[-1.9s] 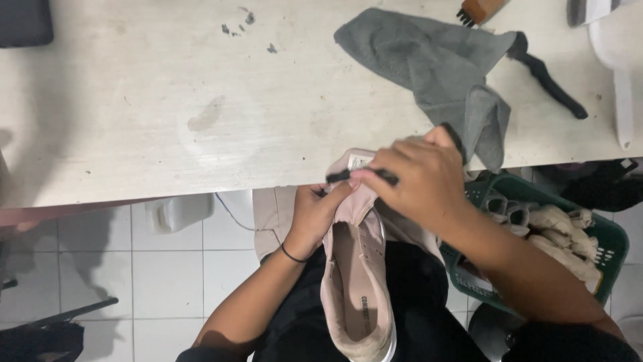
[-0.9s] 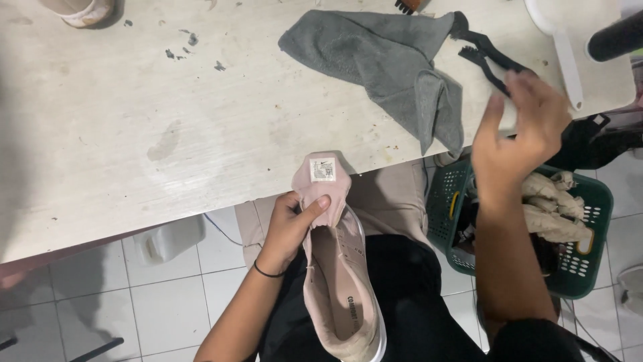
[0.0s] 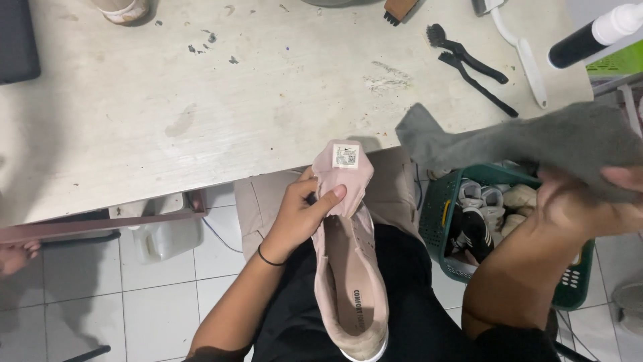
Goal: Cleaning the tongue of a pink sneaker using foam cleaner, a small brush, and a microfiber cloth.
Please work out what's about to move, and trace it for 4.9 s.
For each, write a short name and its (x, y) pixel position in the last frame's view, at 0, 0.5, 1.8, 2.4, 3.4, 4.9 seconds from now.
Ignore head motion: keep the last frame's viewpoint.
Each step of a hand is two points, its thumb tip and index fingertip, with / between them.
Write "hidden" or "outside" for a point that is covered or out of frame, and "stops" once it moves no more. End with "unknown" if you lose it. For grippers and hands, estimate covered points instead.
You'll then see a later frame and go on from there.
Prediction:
pink sneaker: (350, 261) (372, 261) (365, 269) (368, 261) (350, 257) (333, 268)
gray microfiber cloth: (532, 143) (420, 149) (391, 152) (446, 149) (425, 152) (411, 160)
left hand: (342, 190)/(340, 201) (374, 189)/(379, 175) (373, 178)/(395, 168) (367, 176)/(393, 171) (339, 164)/(354, 166) (323, 187)/(336, 174)
right hand: (631, 182)/(601, 176) (428, 149)/(437, 156) (388, 130)/(362, 148) (468, 116)/(440, 134) (455, 129)/(420, 115) (421, 138)/(407, 127)

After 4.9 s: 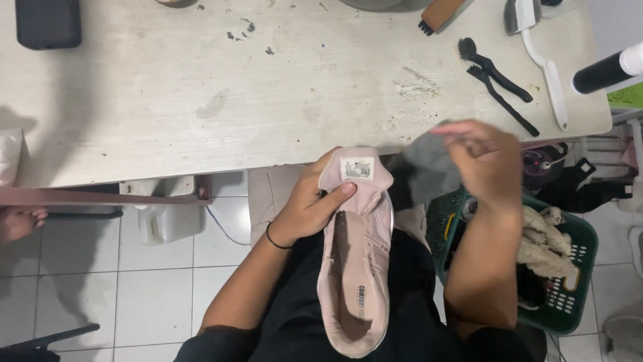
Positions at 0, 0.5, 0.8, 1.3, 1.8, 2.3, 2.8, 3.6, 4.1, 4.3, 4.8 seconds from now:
pink sneaker: (355, 259) (350, 260) (358, 253) (368, 256) (364, 255) (363, 258) (360, 264) stops
gray microfiber cloth: (430, 166) (381, 79) (386, 84) stops
black foam cleaner bottle with white pump: (615, 68) (615, 68) (615, 68) (615, 68) (615, 68) (615, 68) (550, 130) (410, 237) outside outside outside
left hand: (352, 180)/(366, 168) (349, 187)/(364, 175) (359, 188)/(375, 177) (385, 204)/(391, 174) (372, 199)/(385, 186) (360, 193)/(374, 182) (360, 188)/(374, 173) (373, 199)/(380, 176) (360, 198)/(370, 189) stops
right hand: (448, 143)/(436, 131) (398, 78)/(384, 69) (372, 192)/(374, 179) (393, 187)/(387, 180) (396, 203)/(379, 181) (598, 77)/outside (530, 137)/(578, 104) (378, 215)/(381, 191) (629, 61)/outside (611, 45)/outside (502, 108)/(505, 107)

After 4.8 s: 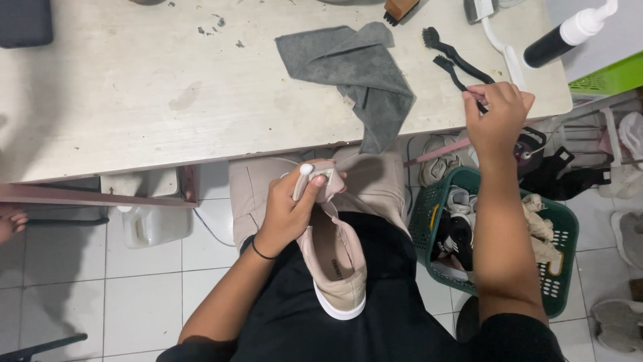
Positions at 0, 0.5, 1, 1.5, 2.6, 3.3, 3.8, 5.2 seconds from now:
small slim black brush: (463, 87) (416, 134) (371, 190) (359, 196) (387, 172) (387, 174) stops
left hand: (323, 176)/(334, 166) (332, 188)/(339, 165) (335, 190)/(339, 169) (316, 200)/(340, 175) (337, 196)/(347, 181) (339, 196)/(349, 178) (335, 195)/(346, 179) (341, 190)/(352, 173)
right hand: (467, 92)/(469, 92) (426, 128)/(418, 130) (354, 186)/(380, 187) (344, 194)/(371, 189) (372, 164)/(392, 169) (370, 167)/(391, 170) stops

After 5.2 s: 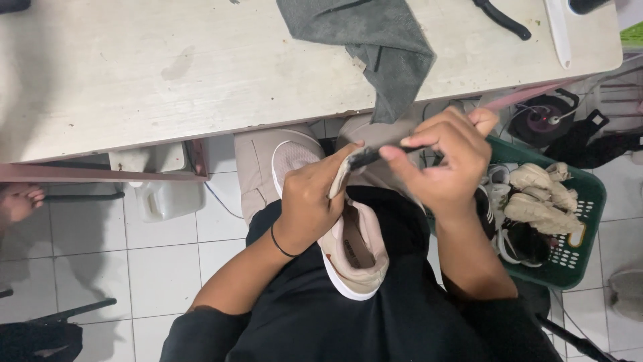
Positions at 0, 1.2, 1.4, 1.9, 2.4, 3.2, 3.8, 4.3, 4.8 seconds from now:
small slim black brush: (394, 150) (395, 156) (391, 160) (407, 146) (398, 155) (397, 149) (392, 154) (410, 139) (396, 153)
left hand: (347, 165)/(359, 146) (348, 165)/(359, 144) (330, 179)/(361, 141) (336, 171)/(360, 144) (337, 172)/(358, 143) (346, 167)/(358, 143) (344, 167)/(351, 145) (348, 170)/(357, 153) (354, 168)/(365, 149)
right hand: (381, 143)/(405, 145) (378, 149)/(402, 153) (375, 160)/(401, 158) (391, 143)/(416, 143) (380, 158)/(403, 153) (381, 147)/(406, 146) (371, 146)/(394, 150) (390, 132)/(413, 139) (374, 149)/(398, 151)

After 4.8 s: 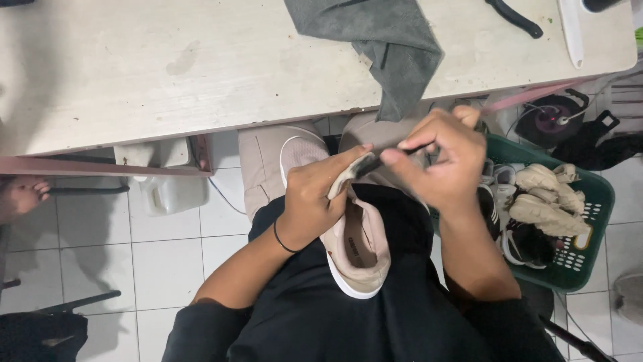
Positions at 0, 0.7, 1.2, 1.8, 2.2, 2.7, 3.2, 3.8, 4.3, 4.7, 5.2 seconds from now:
small slim black brush: (402, 152) (402, 145) (388, 165) (408, 157) (413, 149) (408, 155) (401, 165) (423, 131) (413, 144) (418, 139) (484, 67)
left hand: (358, 166)/(370, 147) (349, 162)/(359, 139) (348, 165)/(361, 139) (345, 173)/(371, 147) (342, 178)/(377, 148) (351, 175)/(377, 149) (353, 181)/(379, 149) (353, 166)/(375, 143) (356, 171)/(376, 143) (352, 170)/(376, 145) (349, 172)/(375, 148)
right hand: (380, 147)/(404, 150) (382, 139)/(406, 144) (365, 161)/(393, 164) (381, 156)/(422, 152) (385, 150)/(429, 148) (381, 162)/(421, 148) (371, 176)/(408, 163) (400, 136)/(436, 126) (384, 148)/(423, 139) (386, 143)/(427, 134) (452, 52)/(494, 64)

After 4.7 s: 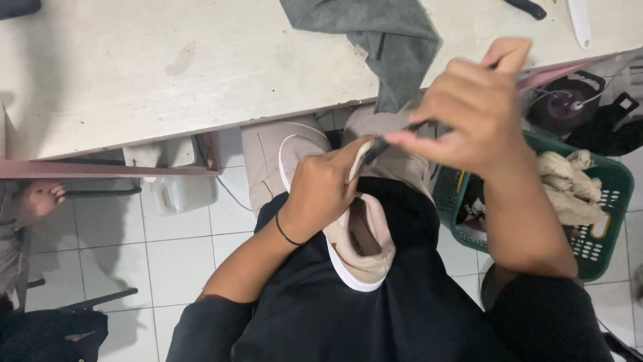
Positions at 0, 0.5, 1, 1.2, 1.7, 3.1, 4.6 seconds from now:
pink sneaker: (352, 219) (350, 218) (346, 213) (344, 214) (338, 214) (346, 222) (344, 222)
small slim black brush: (410, 129) (482, 54) (514, 14) stops
gray microfiber cloth: (375, 26) (375, 26) (375, 26) (375, 26) (362, 14) (332, 178) (359, 161)
left hand: (350, 163)/(373, 137) (346, 165)/(371, 139) (332, 148)/(344, 134) (334, 151)/(347, 146) (327, 152)/(336, 136) (346, 177)/(336, 190) (347, 174)/(355, 169)
right hand: (380, 135)/(422, 124) (448, 40)/(493, 51) (523, 15)/(519, 5) (416, 34)/outside outside (332, 185)/(333, 197) (349, 165)/(346, 163)

